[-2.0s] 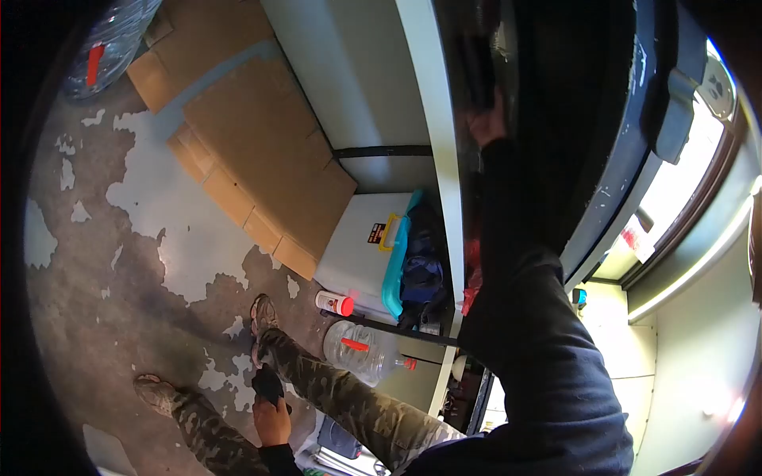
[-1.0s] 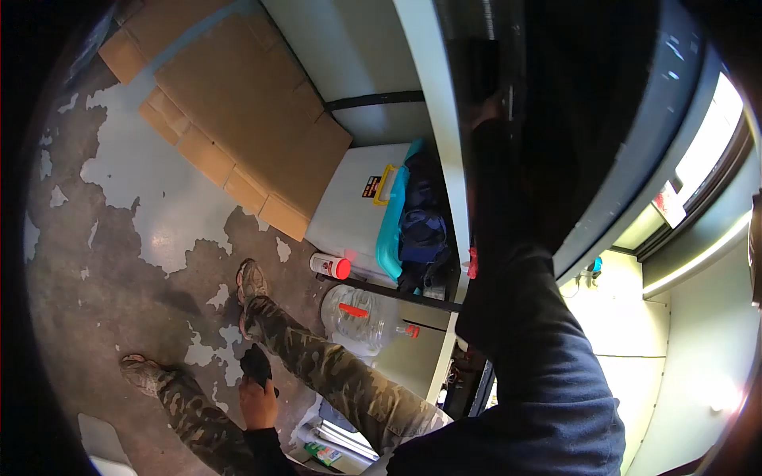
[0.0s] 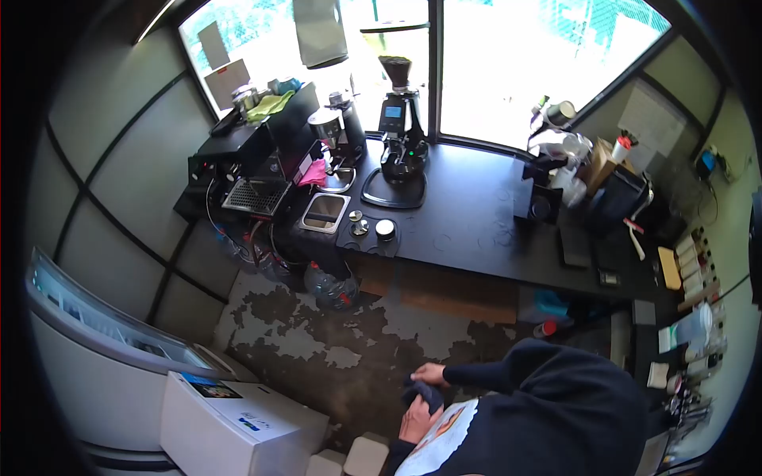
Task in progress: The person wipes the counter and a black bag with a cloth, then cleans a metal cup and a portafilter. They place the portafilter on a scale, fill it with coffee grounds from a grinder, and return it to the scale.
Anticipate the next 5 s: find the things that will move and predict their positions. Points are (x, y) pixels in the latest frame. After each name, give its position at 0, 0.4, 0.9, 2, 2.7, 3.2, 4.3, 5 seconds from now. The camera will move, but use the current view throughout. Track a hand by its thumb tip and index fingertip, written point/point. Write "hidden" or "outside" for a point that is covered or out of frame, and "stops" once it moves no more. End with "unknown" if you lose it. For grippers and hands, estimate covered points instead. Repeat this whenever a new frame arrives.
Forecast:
dark grey cloth: (423, 395) (462, 329) (520, 262) (462, 225) (476, 232) (493, 251) (600, 419) outside
flat black square scale: (575, 246) (575, 246) (575, 246) (476, 212) stops
small metal cup: hidden hidden (570, 206) hidden (553, 214) (584, 250) outside (377, 434)
left hand: (442, 409)/(430, 399) (463, 344)/(461, 334) (514, 263)/(509, 257) (456, 228)/(460, 219) (466, 231)/(472, 222) (483, 246)/(491, 239) (621, 395)/(617, 407) outside
right hand: (410, 377)/(411, 382) (474, 300)/(457, 308) (538, 256)/(524, 260) (458, 223)/(492, 211) (541, 226)/(557, 215) (569, 260)/(587, 254) outside (387, 429)/(361, 425)

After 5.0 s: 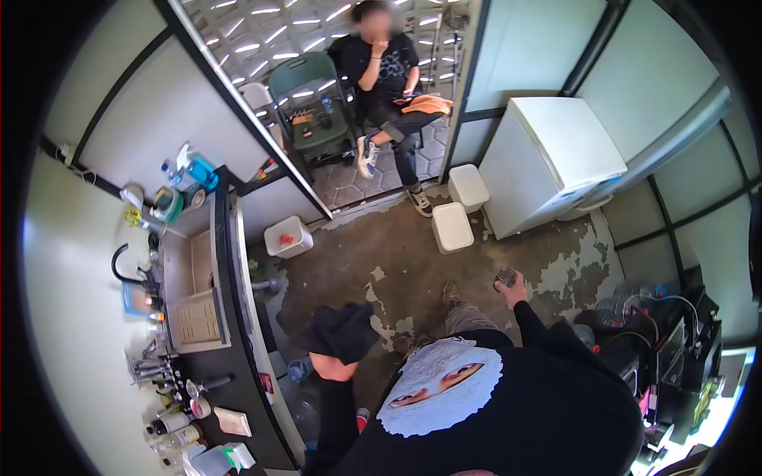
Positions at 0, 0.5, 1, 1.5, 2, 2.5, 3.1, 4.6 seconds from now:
dark grey cloth: (338, 332) (523, 277) (604, 231) (661, 254) (675, 282) (675, 306) (698, 320) (580, 396)
small metal cup: (506, 278) (559, 289) (591, 302) (636, 400) (627, 401) (626, 401) (680, 375) (497, 366)
left hand: (316, 322)/(335, 302) (506, 247)/(515, 235) (607, 213)/(613, 219) (667, 244)/(665, 256) (682, 283)/(680, 288) (681, 306)/(674, 318) (699, 326)/(695, 333) (582, 405)/(564, 406)
right hand: (496, 286)/(513, 273) (553, 289)/(566, 285) (586, 298)/(596, 308) (635, 393)/(634, 412) (630, 390)/(625, 404) (630, 390)/(622, 405) (678, 363)/(681, 386) (506, 359)/(481, 374)

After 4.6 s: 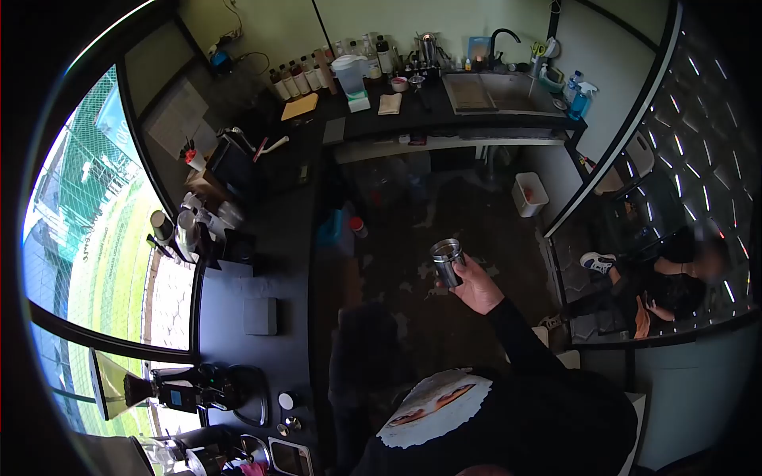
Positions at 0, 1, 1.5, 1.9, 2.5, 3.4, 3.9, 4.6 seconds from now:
dark grey cloth: (364, 355) (338, 199) (361, 131) (345, 128) (313, 267) (413, 318) (486, 374) outside
small metal cup: (448, 262) (432, 130) (444, 77) (388, 83) (283, 221) (351, 396) (343, 448) (222, 452)
left hand: (354, 351)/(361, 334) (327, 196)/(334, 192) (352, 132)/(352, 135) (350, 116)/(345, 121) (307, 241)/(294, 252) (406, 340)/(410, 352) (494, 397)/(492, 401) (393, 474)/outside
right hand: (456, 264)/(442, 250) (419, 130)/(433, 125) (434, 76)/(445, 75) (388, 81)/(390, 75) (283, 212)/(272, 217) (342, 383)/(344, 403) (345, 441)/(343, 453) (235, 464)/(227, 456)

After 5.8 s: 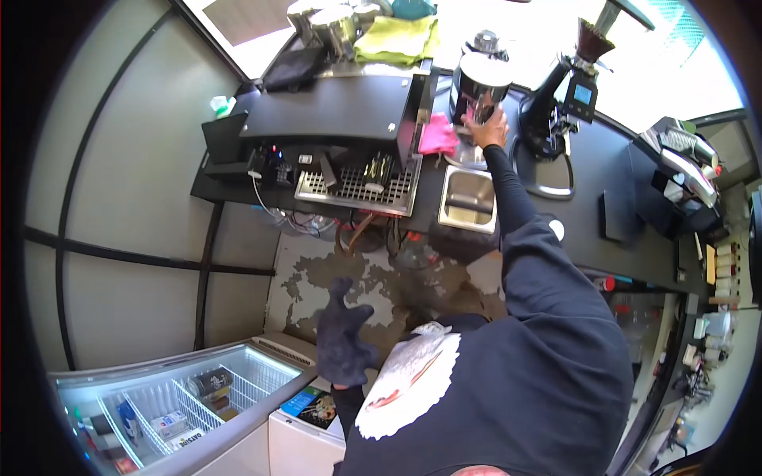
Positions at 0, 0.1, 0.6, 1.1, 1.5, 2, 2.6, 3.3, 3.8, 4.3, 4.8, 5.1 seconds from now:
dark grey cloth: (343, 336) (328, 325) (420, 285) (533, 354) (617, 359) (672, 394) (700, 376) (668, 387) (591, 404) (603, 389) (621, 432) (622, 430)
left hand: (363, 327)/(365, 300) (350, 317)/(357, 291) (401, 276)/(429, 268) (479, 308)/(508, 322) (591, 344)/(593, 344) (678, 340)/(684, 346) (721, 282)/(728, 297) (694, 294)/(699, 314) (593, 340)/(583, 368) (603, 367)/(596, 367) (602, 445)/(598, 435) (613, 418)/(609, 412)
right hand: (466, 120)/(499, 107) (471, 134)/(500, 119) (475, 270)/(454, 266) (576, 318)/(561, 309) (623, 370)/(616, 356) (673, 416)/(678, 413) (694, 423)/(701, 418) (662, 437)/(677, 419) (595, 429)/(603, 400) (597, 407)/(591, 391) (606, 430)/(606, 415) (615, 433)/(619, 423)

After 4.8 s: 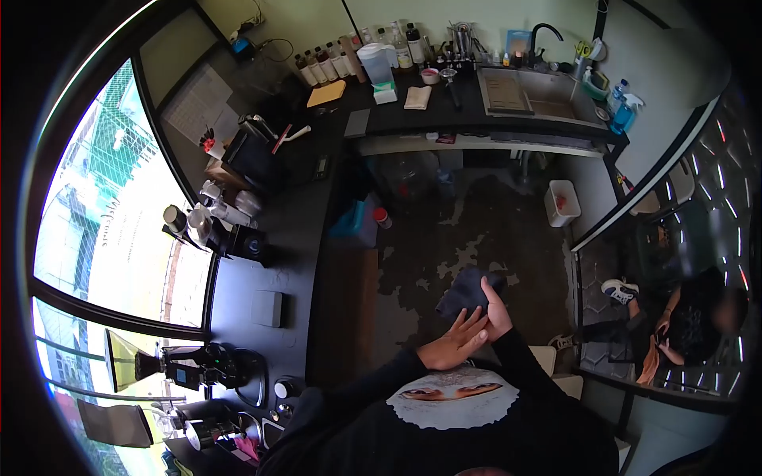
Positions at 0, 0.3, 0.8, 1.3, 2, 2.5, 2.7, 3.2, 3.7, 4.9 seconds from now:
dark grey cloth: (469, 293) (495, 236) (494, 138) (472, 67) (461, 59) (461, 59) (461, 59) (461, 59) (461, 59) hidden
portafilter with black handle: (450, 82) (450, 82) (450, 82) (450, 82) (450, 82) (450, 82) (450, 84) (480, 74) (482, 67) (409, 64)
left hand: (481, 333)/(481, 316) (457, 297)/(457, 290) (379, 316)/(374, 321) (390, 187)/(388, 189) (400, 229)/(399, 237) (391, 189)/(390, 197) (395, 202)/(392, 209) (404, 230)/(402, 236) (427, 113)/(426, 113) (405, 222)/(394, 225)
right hand: (488, 281)/(466, 287) (509, 228)/(494, 226) (513, 151)/(509, 145) (483, 68)/(479, 70) (480, 82)/(485, 82) (469, 73)/(475, 75) (449, 88)/(459, 91) (470, 80)/(475, 85) (475, 73)/(476, 78) (414, 68)/(413, 72)

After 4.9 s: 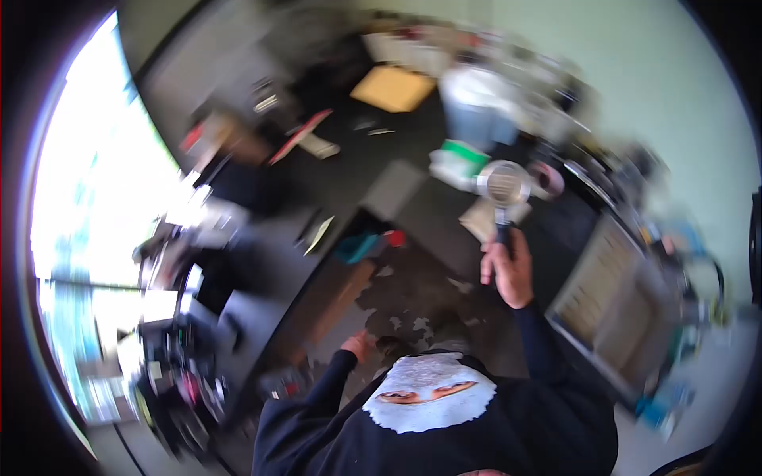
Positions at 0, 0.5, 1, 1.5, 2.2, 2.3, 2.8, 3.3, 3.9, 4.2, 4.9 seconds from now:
portafilter with black handle: (504, 207) (269, 377) (265, 451) outside (264, 465) (267, 461) outside outside (203, 340) (209, 329) (211, 333)
left hand: (373, 343)/(365, 332) (269, 421)/(249, 414) (263, 466)/(260, 460) outside outside outside outside outside (244, 466)/(258, 469) (244, 452)/(249, 448) (237, 447)/(246, 444)
right hand: (496, 247)/(492, 240) (282, 396)/(282, 388) (276, 448)/(272, 443) (281, 462)/(279, 463) (264, 460)/(266, 455) (266, 457)/(268, 452) outside outside (209, 352)/(215, 342) (213, 335)/(218, 326) (213, 332)/(215, 324)

